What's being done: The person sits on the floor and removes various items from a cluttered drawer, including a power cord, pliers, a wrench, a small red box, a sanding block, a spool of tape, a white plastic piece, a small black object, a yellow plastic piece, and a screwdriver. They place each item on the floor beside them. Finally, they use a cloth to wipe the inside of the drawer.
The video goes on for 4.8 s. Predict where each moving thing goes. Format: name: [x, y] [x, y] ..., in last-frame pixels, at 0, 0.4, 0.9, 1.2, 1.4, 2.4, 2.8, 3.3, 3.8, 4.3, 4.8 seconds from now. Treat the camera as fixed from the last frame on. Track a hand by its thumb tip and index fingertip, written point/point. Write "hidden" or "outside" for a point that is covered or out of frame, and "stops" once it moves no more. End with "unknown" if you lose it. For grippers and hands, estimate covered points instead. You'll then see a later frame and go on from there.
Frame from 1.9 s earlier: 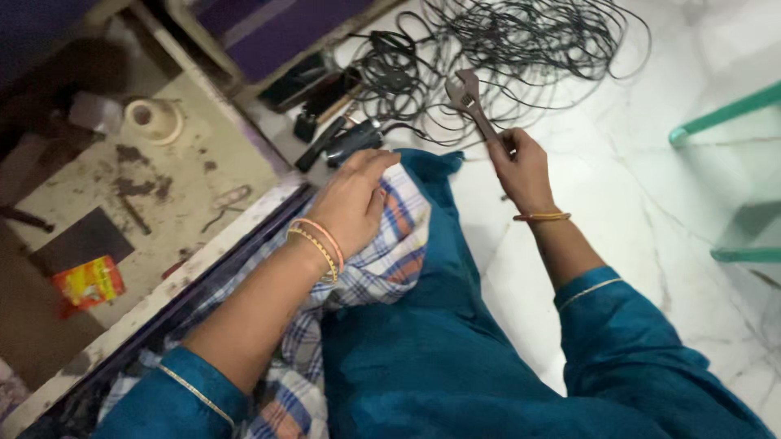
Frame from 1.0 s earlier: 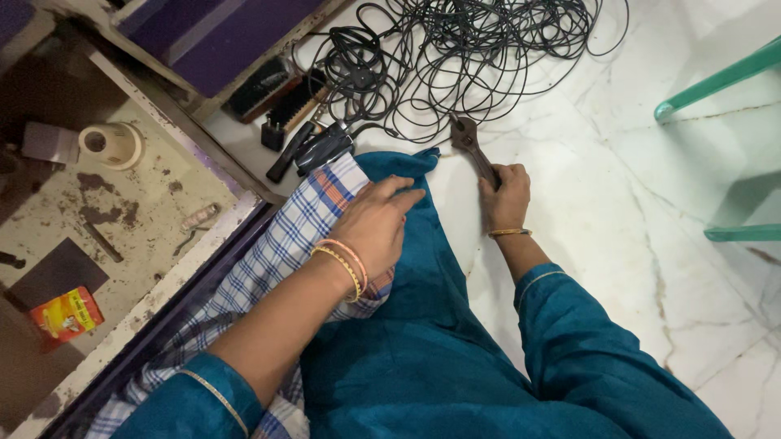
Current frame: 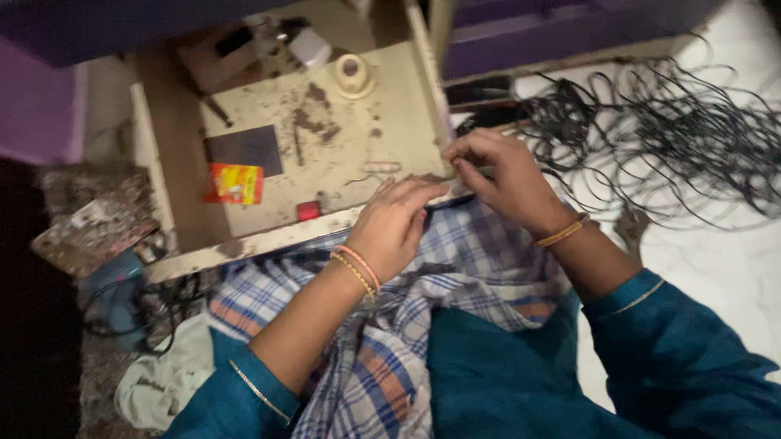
short metal rod: [298, 144] [298, 144] [298, 144] [310, 160] [300, 159] [335, 146] [351, 139] [414, 91] [566, 174] [684, 230] [666, 257]
bent metal clip: [364, 180] [364, 180] [364, 180] [364, 180] [364, 180] [364, 180] [363, 181] [381, 139] [551, 167] hidden hidden
left hand: [420, 214]/[444, 189] [292, 227]/[300, 200] [269, 211]/[267, 218] [271, 206]/[266, 224] [270, 206]/[265, 225] [290, 215]/[284, 229] [332, 192]/[326, 175] [397, 172]/[399, 143] [534, 213]/[536, 167] [605, 256]/[628, 213] [593, 260]/[619, 227]
right hand: [459, 161]/[449, 151] [357, 154]/[355, 145] [325, 147]/[311, 148] [317, 152]/[312, 151] [312, 150]/[307, 149] [377, 192]/[375, 183] [352, 157]/[357, 154] [397, 107]/[399, 106] [537, 181]/[539, 183] [679, 240]/[685, 239] [660, 260]/[664, 260]

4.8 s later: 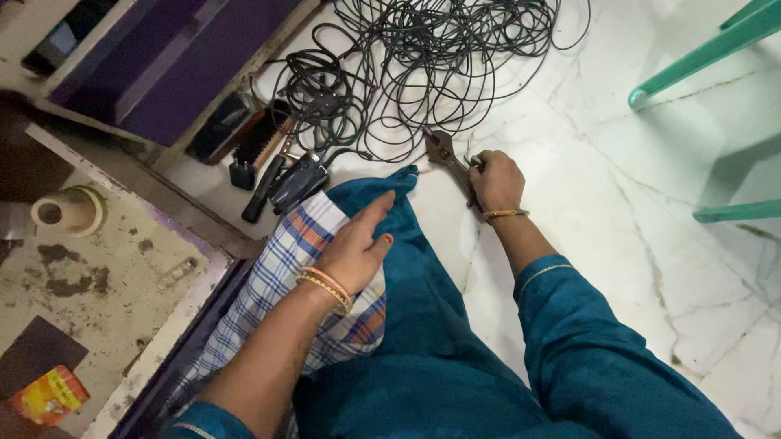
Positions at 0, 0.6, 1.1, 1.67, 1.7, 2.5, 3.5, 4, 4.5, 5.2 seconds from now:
short metal rod: [476, 162] [484, 157] [492, 174] stops
small pale tube: [178, 272] [178, 272] [178, 272] [178, 272] [178, 272] [165, 283] [108, 321] hidden hidden [72, 361]
small red box: [121, 384] [121, 384] [121, 384] [121, 384] [121, 384] [121, 384] [121, 384] [121, 384] [114, 391] [40, 409]
left hand: [389, 239]/[392, 191] [393, 244]/[394, 193] [388, 248]/[382, 196] [248, 307]/[228, 251] [236, 317]/[220, 263] [65, 404]/[55, 385] outside outside outside outside
right hand: [474, 167]/[478, 163] [487, 164]/[487, 150] [422, 168]/[419, 153] [232, 250]/[206, 248] [220, 260]/[193, 258] [172, 283]/[158, 275] [101, 352]/[107, 328] [64, 391]/[49, 365] [123, 375]/[121, 379] [94, 386]/[51, 384]

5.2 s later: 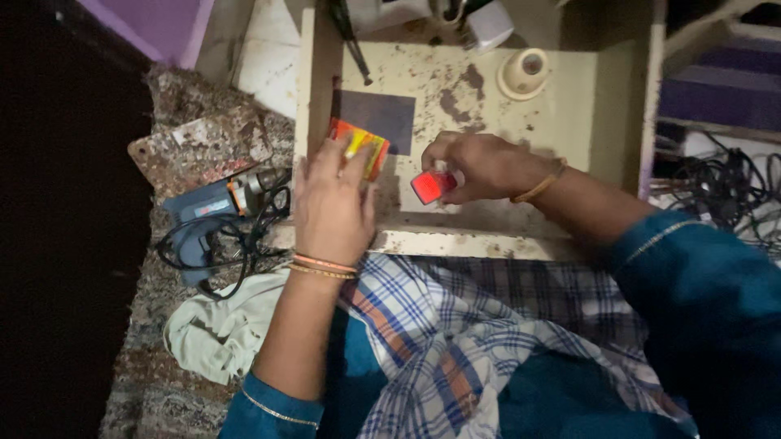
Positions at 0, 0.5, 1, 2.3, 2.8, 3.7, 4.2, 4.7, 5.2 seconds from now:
small pale tube: [441, 167] [726, 239] outside hidden hidden hidden hidden hidden hidden
small red box: [432, 185] [623, 215] [776, 306] [678, 333] stops
left hand: [372, 186]/[365, 142] [609, 263]/[627, 190] [765, 368]/outside [762, 384]/outside [766, 380]/outside [617, 267]/[646, 236] [438, 214]/[433, 185] [395, 187]/[377, 204] [396, 174]/[382, 180]
right hand: [448, 205]/[432, 171] [642, 258]/[680, 204] outside [765, 379]/outside outside [661, 227]/[665, 220] [506, 194]/[503, 180] [397, 158]/[402, 128] [376, 159]/[384, 122]

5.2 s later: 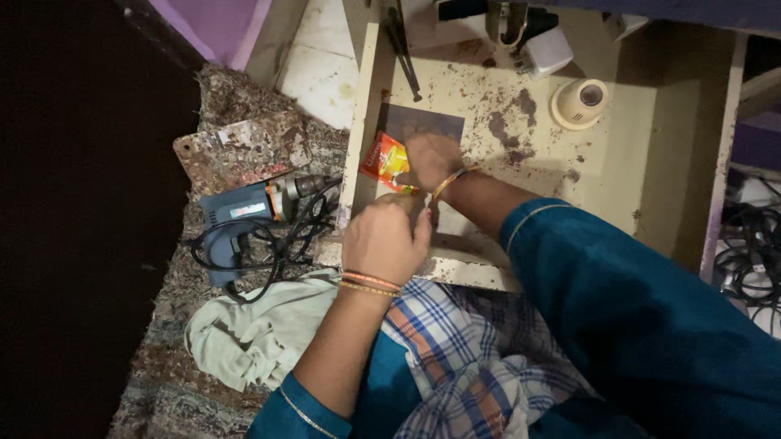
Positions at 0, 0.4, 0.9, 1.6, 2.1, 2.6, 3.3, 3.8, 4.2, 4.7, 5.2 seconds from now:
orange and yellow sachet: [390, 163] [406, 165] [398, 194] [406, 196] [406, 196] [415, 197] [560, 256] outside outside outside outside
dark rectangular sheet: [421, 128] [421, 128] [415, 141] [416, 137] [422, 138] [448, 146] [600, 189] outside outside outside outside
left hand: [426, 213]/[409, 215] [397, 197]/[368, 149] [388, 201]/[368, 152] [395, 200]/[375, 149] [396, 201]/[376, 150] [404, 198]/[405, 190] [529, 231]/[531, 228] [753, 354]/[754, 343] [771, 435]/[776, 419] [756, 438]/[761, 422] [750, 437]/[759, 423]
right hand: [400, 183]/[412, 146] [412, 172]/[409, 157] [437, 156]/[446, 133] [437, 171]/[454, 107] [439, 163]/[464, 106] [486, 139]/[490, 126] [664, 245]/[665, 231] outside outside outside outside

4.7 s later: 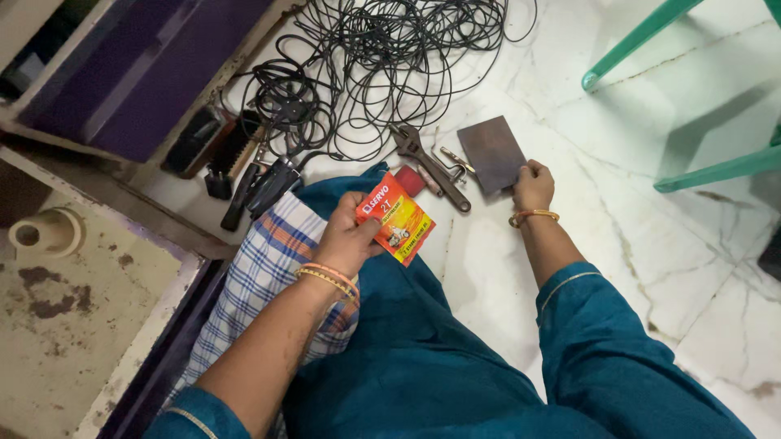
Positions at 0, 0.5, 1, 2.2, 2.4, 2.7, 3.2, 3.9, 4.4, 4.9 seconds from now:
orange and yellow sachet: [395, 218] [392, 219] [496, 189] [497, 197] stops
cream plastic bulb holder: [46, 233] [46, 233] [46, 233] [46, 233] [46, 233] [46, 233] [22, 258] [56, 228] [3, 326] [1, 358]
left hand: [379, 218]/[377, 200] [378, 220]/[377, 203] [392, 227]/[385, 199] [259, 290]/[247, 245] [146, 371]/[137, 333] outside outside outside outside outside
right hand: [525, 167]/[529, 164] [409, 199]/[400, 198] [515, 180]/[513, 178] [262, 258]/[250, 239] [162, 322]/[158, 315] [36, 407]/[27, 399] [16, 312]/outside [25, 272]/outside outside outside

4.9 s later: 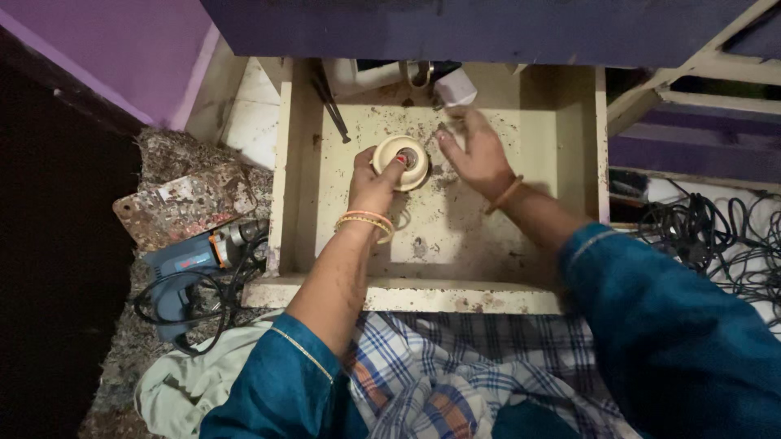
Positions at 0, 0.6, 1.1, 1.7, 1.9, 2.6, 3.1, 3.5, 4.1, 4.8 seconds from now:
cream plastic bulb holder: [402, 162] [409, 163] [404, 160] [438, 159] [467, 172] [633, 292] [693, 353] [719, 400] [771, 425] [761, 395]
white plug adapter: [455, 88] [448, 90] [453, 109] [553, 194] [618, 230] outside outside outside outside [777, 431]
left hand: [402, 161]/[383, 149] [402, 149]/[389, 146] [404, 148]/[385, 143] [448, 166]/[444, 138] [491, 187]/[490, 153] [765, 346]/[738, 304] outside outside/[771, 383] [748, 429]/[725, 378] [743, 428]/[732, 382]
right hand: [437, 140]/[451, 112] [437, 111]/[464, 69] [446, 132]/[469, 100] [557, 206]/[542, 179] [619, 242]/[599, 199] outside/[757, 386] outside outside outside outside/[779, 412]

